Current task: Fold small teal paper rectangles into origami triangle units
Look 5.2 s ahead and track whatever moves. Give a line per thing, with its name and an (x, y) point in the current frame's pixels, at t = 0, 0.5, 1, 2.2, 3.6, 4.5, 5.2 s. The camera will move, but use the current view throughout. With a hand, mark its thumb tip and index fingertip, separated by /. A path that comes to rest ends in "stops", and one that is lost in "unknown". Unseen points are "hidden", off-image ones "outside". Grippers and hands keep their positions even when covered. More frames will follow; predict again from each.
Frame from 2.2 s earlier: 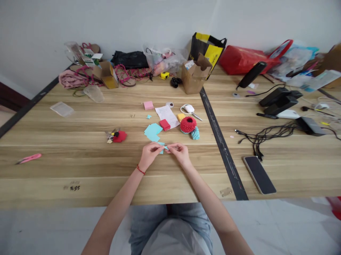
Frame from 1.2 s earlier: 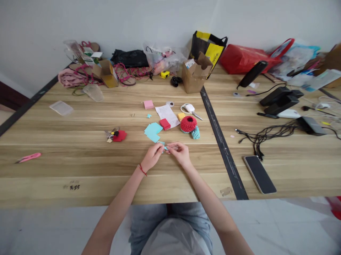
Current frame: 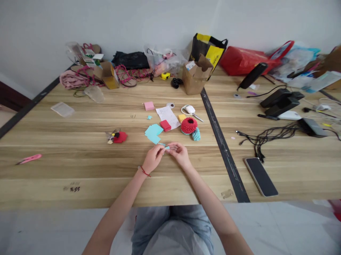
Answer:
left hand: (165, 150)/(165, 153) (165, 150)/(165, 152) (164, 149)/(165, 152) (162, 150)/(164, 150) (165, 152)/(165, 145) stops

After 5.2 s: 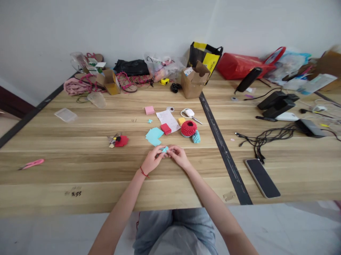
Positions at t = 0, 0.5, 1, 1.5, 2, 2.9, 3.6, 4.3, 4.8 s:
left hand: (165, 153)/(167, 148) (164, 152)/(163, 154) (164, 153)/(164, 156) (161, 149)/(162, 152) (163, 150)/(163, 157) (163, 150)/(160, 157) (162, 150)/(161, 157) (164, 154)/(167, 153) (164, 151)/(164, 154)

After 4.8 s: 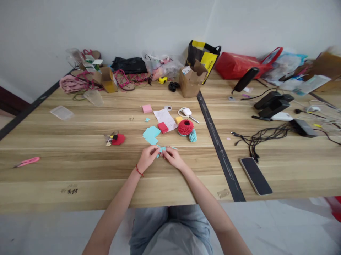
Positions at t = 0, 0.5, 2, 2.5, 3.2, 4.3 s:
left hand: (161, 150)/(161, 153) (161, 151)/(161, 150) (160, 148)/(161, 151) (162, 152)/(161, 157) (163, 154)/(161, 156) (160, 149)/(159, 146)
right hand: (163, 151)/(162, 156) (163, 151)/(162, 156) (164, 150)/(163, 150) (164, 150)/(164, 150) (165, 150)/(163, 152) (163, 152)/(163, 149)

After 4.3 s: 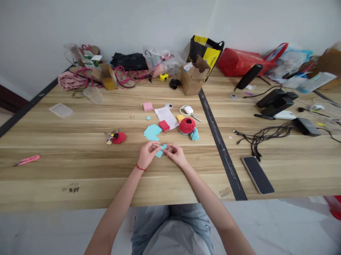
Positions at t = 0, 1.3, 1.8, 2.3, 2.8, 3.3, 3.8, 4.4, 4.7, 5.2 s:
left hand: (161, 148)/(160, 144) (162, 148)/(162, 149) (161, 148)/(162, 149) (162, 149)/(163, 149) (161, 151)/(164, 151) (161, 152)/(165, 153) (163, 150)/(163, 152) (162, 149)/(163, 153) (163, 149)/(163, 152) (163, 149)/(162, 150)

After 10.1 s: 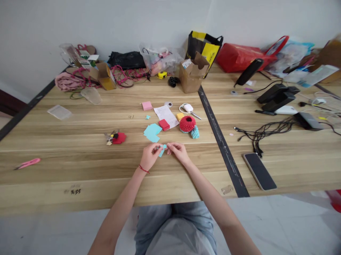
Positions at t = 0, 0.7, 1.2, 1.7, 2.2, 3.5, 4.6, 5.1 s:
right hand: (168, 145)/(166, 149) (166, 149)/(164, 148) (166, 153)/(163, 153) (165, 148)/(163, 150) (166, 149)/(164, 150) (166, 153)/(162, 151) (166, 148)/(166, 149) (170, 149)/(167, 150)

